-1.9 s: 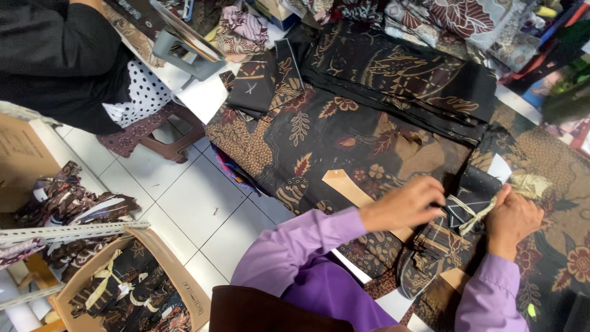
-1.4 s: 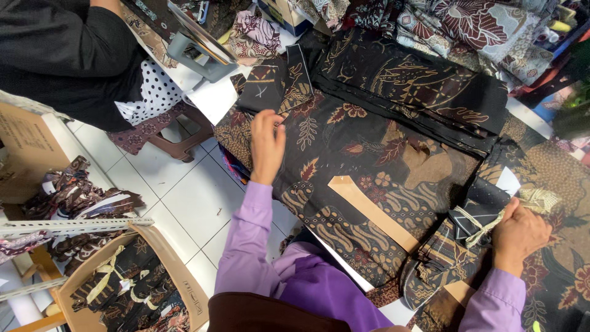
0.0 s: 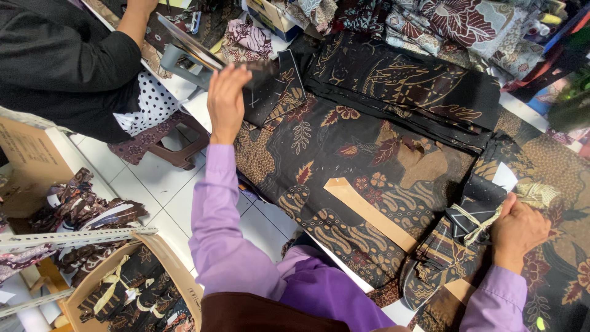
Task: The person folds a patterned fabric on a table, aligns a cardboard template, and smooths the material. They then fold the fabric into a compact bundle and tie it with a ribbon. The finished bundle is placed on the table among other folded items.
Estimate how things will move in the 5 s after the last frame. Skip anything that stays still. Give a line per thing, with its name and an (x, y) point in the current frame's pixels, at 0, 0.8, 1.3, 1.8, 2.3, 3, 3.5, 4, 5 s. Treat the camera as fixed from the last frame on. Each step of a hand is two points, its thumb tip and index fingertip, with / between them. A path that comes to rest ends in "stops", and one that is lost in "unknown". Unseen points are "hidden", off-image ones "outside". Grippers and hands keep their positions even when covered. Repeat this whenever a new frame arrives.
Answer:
small folded stack of dark batik pieces: (261, 94) (261, 94) (261, 94) (261, 94) (261, 94) (261, 94) (261, 94) (248, 98) (253, 97)
long folded stack of dark batik fabric: (402, 89) (402, 89) (402, 89) (402, 89) (388, 84) (372, 57) (389, 92) stops
left hand: (238, 86)/(249, 75) (251, 126)/(260, 108) (264, 127)/(271, 105) (453, 156)/(488, 114) (465, 101)/(472, 86) (423, 67)/(429, 41) (445, 117)/(454, 91) (242, 114)/(213, 113) (267, 122)/(266, 106)
right hand: (512, 205)/(507, 213) (510, 202)/(507, 209) (513, 194)/(510, 207) (514, 195)/(511, 208) (515, 198)/(511, 209) (511, 200)/(507, 215) (508, 196)/(506, 203) (507, 195)/(504, 202) (507, 195)/(508, 196)

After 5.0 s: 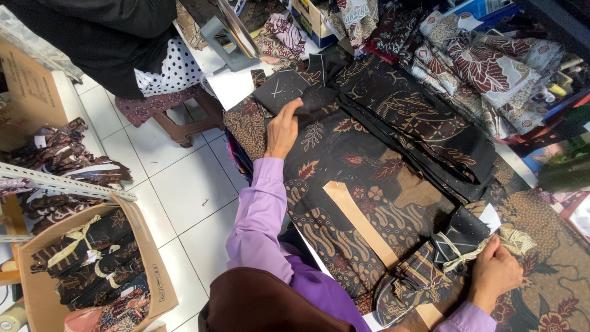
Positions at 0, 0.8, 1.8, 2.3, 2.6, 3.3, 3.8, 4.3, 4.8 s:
small folded stack of dark batik pieces: (281, 90) (280, 89) (269, 87) (267, 87) (273, 86) (276, 90) stops
left hand: (293, 115)/(298, 99) (288, 113)/(284, 104) (269, 96)/(250, 99) (270, 96)/(246, 97) (268, 96)/(256, 92) (261, 99)/(260, 91) stops

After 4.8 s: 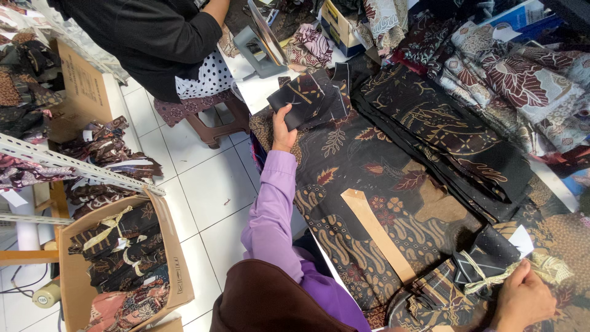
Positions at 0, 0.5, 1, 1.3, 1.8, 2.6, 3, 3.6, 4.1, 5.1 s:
small folded stack of dark batik pieces: (303, 99) (299, 96) (300, 97) (315, 116) (313, 119) (313, 118) (314, 118) (316, 120) (327, 111) (326, 116)
left hand: (288, 105)/(289, 97) (284, 103)/(285, 97) (288, 103)/(290, 96) (302, 111)/(303, 101) (303, 116)/(305, 105) (302, 116)/(305, 105) (303, 116)/(305, 106) (305, 116)/(307, 107) (314, 112)/(311, 101) (317, 118)/(312, 101)
right hand: (526, 265)/(523, 268) (523, 255)/(517, 269) (524, 259)/(518, 268) (525, 266)/(519, 272) (521, 267)/(520, 267) (518, 268)/(519, 267) (519, 268)/(518, 268) (520, 268)/(517, 271) (527, 260)/(519, 275) (518, 261)/(511, 271)

